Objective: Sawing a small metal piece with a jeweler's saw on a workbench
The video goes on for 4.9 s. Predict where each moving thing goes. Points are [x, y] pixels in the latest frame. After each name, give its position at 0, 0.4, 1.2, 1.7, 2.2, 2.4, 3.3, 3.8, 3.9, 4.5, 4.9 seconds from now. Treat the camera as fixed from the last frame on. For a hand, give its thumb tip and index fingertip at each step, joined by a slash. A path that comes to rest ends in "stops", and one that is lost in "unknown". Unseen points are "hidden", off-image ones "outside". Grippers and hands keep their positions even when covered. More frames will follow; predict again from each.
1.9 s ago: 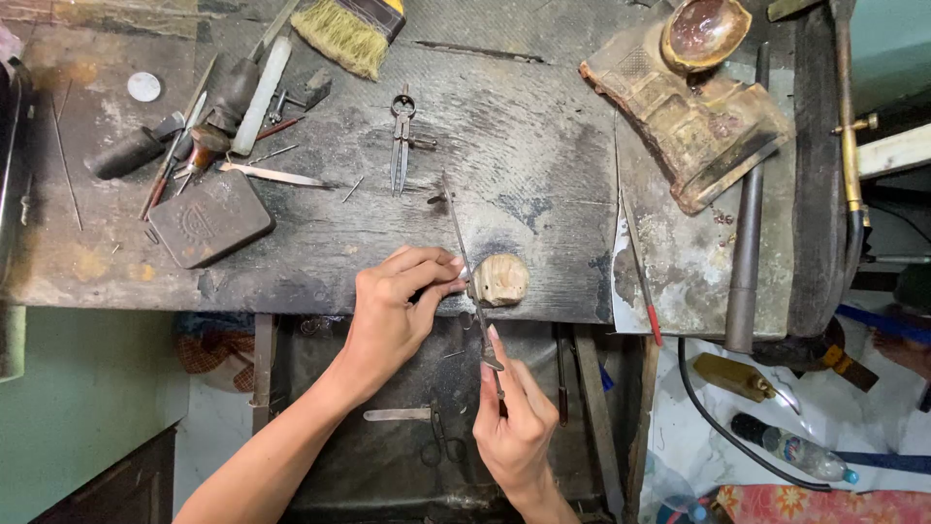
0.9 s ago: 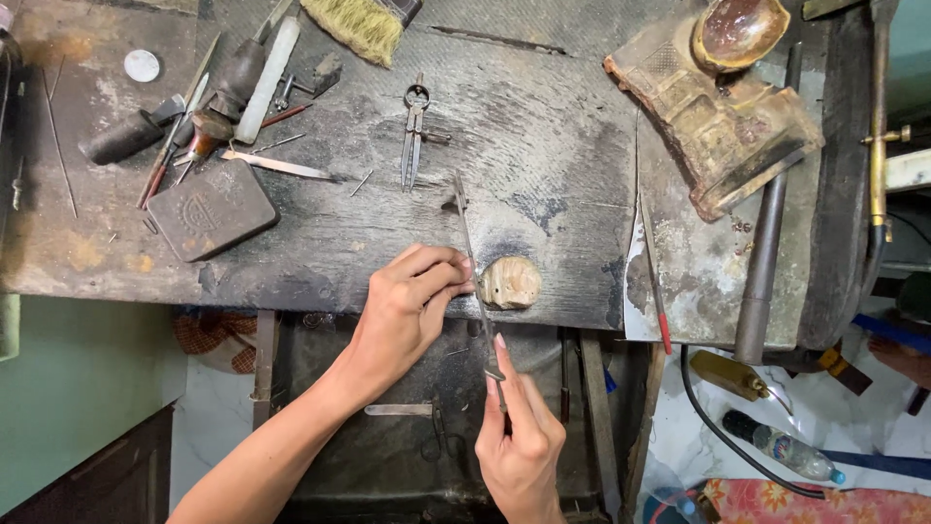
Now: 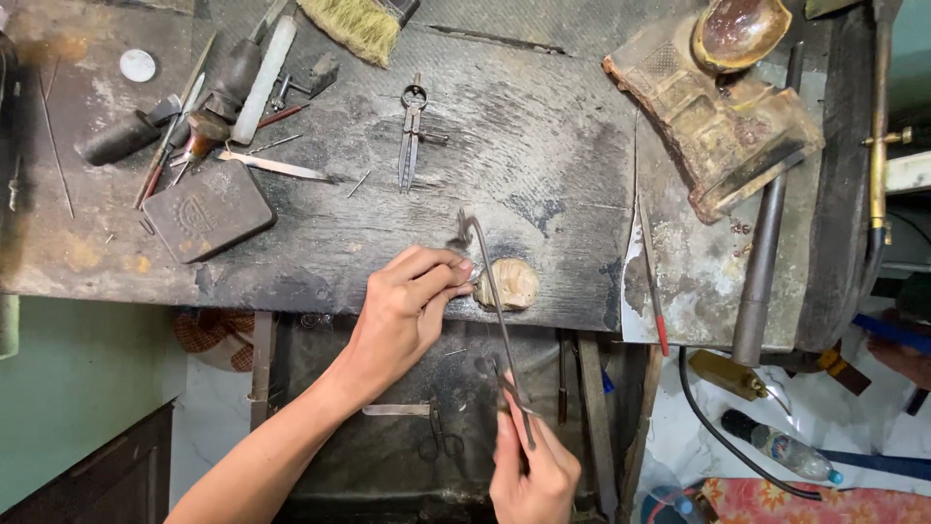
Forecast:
jeweler's saw: [499, 320] [503, 321] [536, 312] [542, 288] [538, 275] [538, 274] [519, 316] [506, 282] [505, 282] [517, 303] [504, 282]
right hand: [506, 418]/[506, 392] [508, 423]/[509, 395] [518, 426]/[528, 393] [505, 385]/[509, 352] [497, 375]/[498, 339] [495, 375]/[497, 338] [503, 425]/[509, 391] [491, 381]/[498, 349] [491, 383]/[498, 353] [504, 406]/[511, 378] [495, 382]/[500, 352]

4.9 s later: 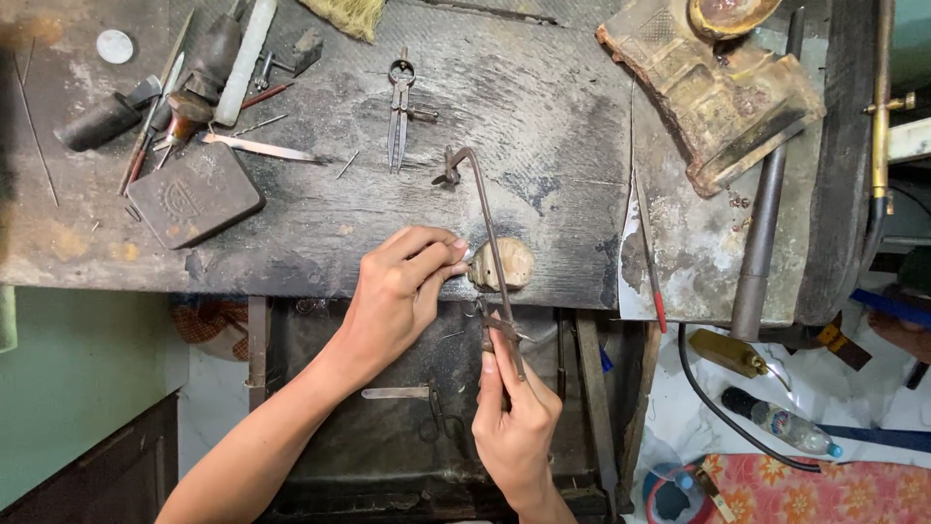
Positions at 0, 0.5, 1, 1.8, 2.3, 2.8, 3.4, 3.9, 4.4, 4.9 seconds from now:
jeweler's saw: [498, 262] [484, 251] [490, 302] [492, 305] [479, 281] [476, 275] [486, 301] [473, 256] [477, 303] [480, 285]
right hand: [490, 363]/[495, 332] [480, 346]/[486, 316] [488, 397]/[496, 368] [492, 402]/[497, 379] [492, 377]/[501, 349] [482, 370]/[488, 338] [487, 395]/[492, 378] [473, 348]/[474, 332] [478, 397]/[492, 367] [489, 380]/[499, 349]

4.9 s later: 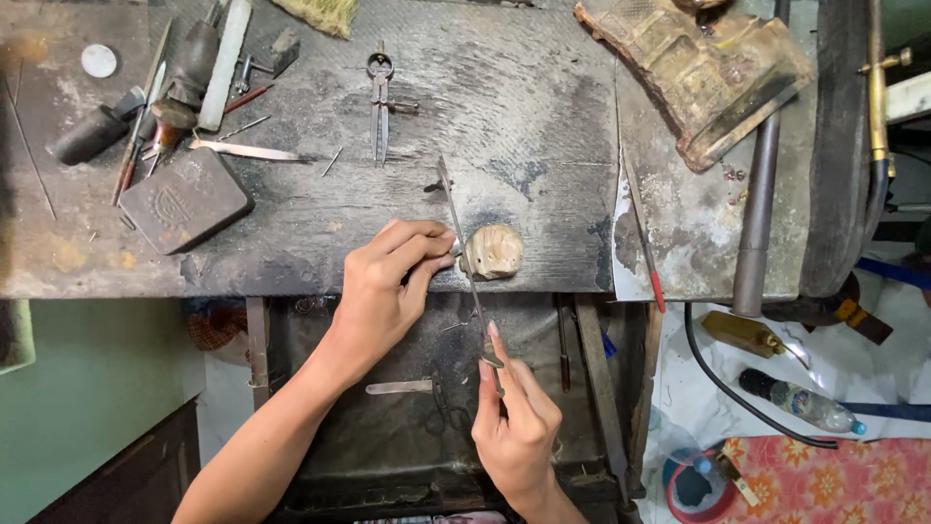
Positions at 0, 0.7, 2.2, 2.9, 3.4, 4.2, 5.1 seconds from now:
jeweler's saw: [470, 274] [471, 284] [472, 292] [470, 292] [487, 291] [464, 267] [465, 289]
right hand: [484, 368]/[492, 337] [478, 385]/[484, 349] [483, 386]/[486, 365] [478, 387]/[491, 358] [493, 389]/[495, 373] [476, 360]/[480, 327] [494, 377]/[493, 339]

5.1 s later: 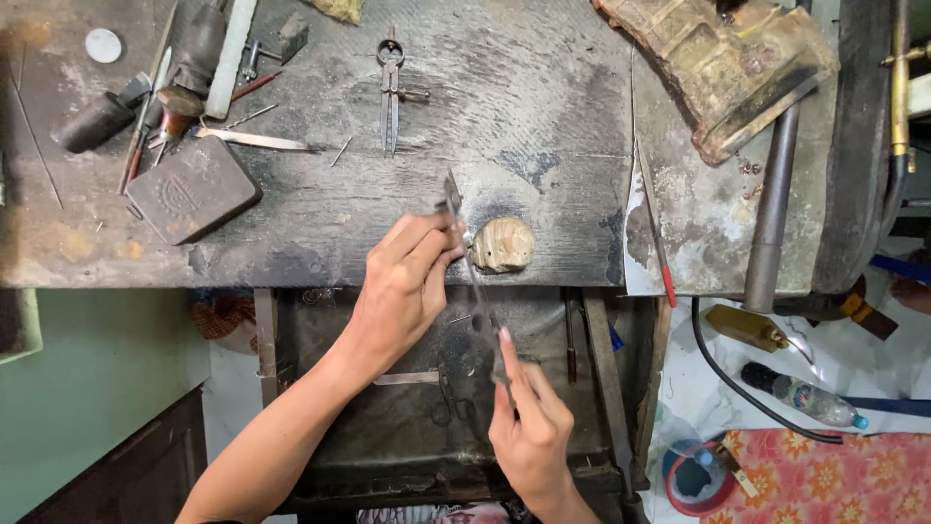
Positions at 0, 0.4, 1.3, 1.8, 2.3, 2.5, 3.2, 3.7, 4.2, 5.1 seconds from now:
jeweler's saw: [474, 282] [489, 286] [468, 255] [464, 281] [462, 256] [498, 284] [543, 260] [549, 262] [554, 257] [557, 258]
small silver ring: [465, 240] [466, 238] [466, 237] [466, 238] [465, 238] [466, 235] [457, 255] [450, 260] stops
left hand: [450, 243]/[450, 252] [454, 242]/[459, 242] [453, 240]/[452, 248] [440, 239]/[452, 243] [446, 241]/[447, 252] [453, 245]/[457, 238] [460, 268]/[458, 251] [458, 271]/[452, 255] [459, 272]/[453, 253] [458, 272]/[420, 211]
right hand: [503, 371]/[502, 334] [505, 380]/[517, 347] [492, 343]/[496, 307] [503, 360]/[504, 328] [501, 341]/[497, 305] [513, 377]/[518, 362] [528, 342]/[534, 318] [528, 341]/[535, 316] stops

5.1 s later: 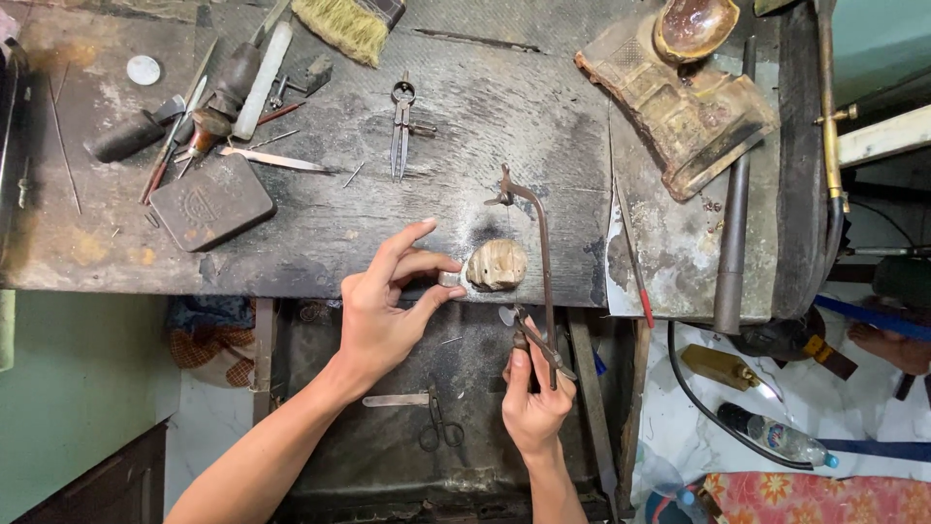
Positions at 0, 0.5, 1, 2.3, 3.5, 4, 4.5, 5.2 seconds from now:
jeweler's saw: [547, 279] [547, 279] [552, 282] [570, 295] [498, 310] [533, 293] [537, 300] [578, 300]
small silver ring: [449, 278] [451, 265] [436, 249] [436, 249] [436, 249] [436, 249] [436, 249] [470, 254]
white wax stick: [263, 80] [263, 80] [263, 80] hidden [459, 326] [312, 131] [276, 70] [256, 99]
left hand: [460, 284]/[430, 225] [454, 275]/[451, 256] [438, 294]/[436, 260] [296, 39]/[259, 45] [460, 338]/[473, 326] [319, 130]/[323, 112] [305, 93]/[292, 94] [476, 275]/[465, 251]
right hand: [520, 355]/[528, 328] [519, 356]/[526, 331] [518, 372]/[544, 336] [527, 383]/[543, 348] [494, 396]/[511, 369] [510, 381]/[530, 357] [516, 384]/[534, 361] [530, 393]/[546, 356]

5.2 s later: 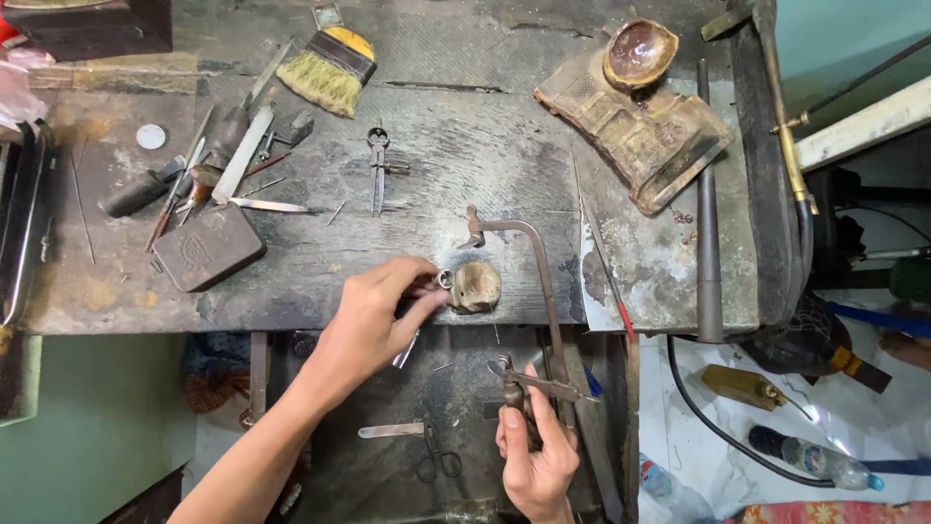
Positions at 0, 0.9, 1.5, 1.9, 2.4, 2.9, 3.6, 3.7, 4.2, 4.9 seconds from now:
jeweler's saw: [553, 317] [564, 311] [558, 304] [525, 297] [483, 292] [480, 287] [476, 293] [478, 306] [451, 279] [450, 280]
left hand: [447, 298]/[436, 276] [439, 284]/[438, 270] [427, 275]/[449, 267] [440, 282]/[443, 268] [445, 284]/[438, 277] [439, 281]/[437, 273] [431, 275]/[435, 279] stops
right hand: [511, 412]/[526, 375] [520, 409]/[535, 370] [513, 406]/[534, 366] [491, 409]/[520, 358] [481, 383]/[483, 356] [475, 378]/[479, 350] [474, 384]/[477, 357] [482, 398]/[484, 373] [461, 360]/[463, 335] [464, 365]/[467, 327]

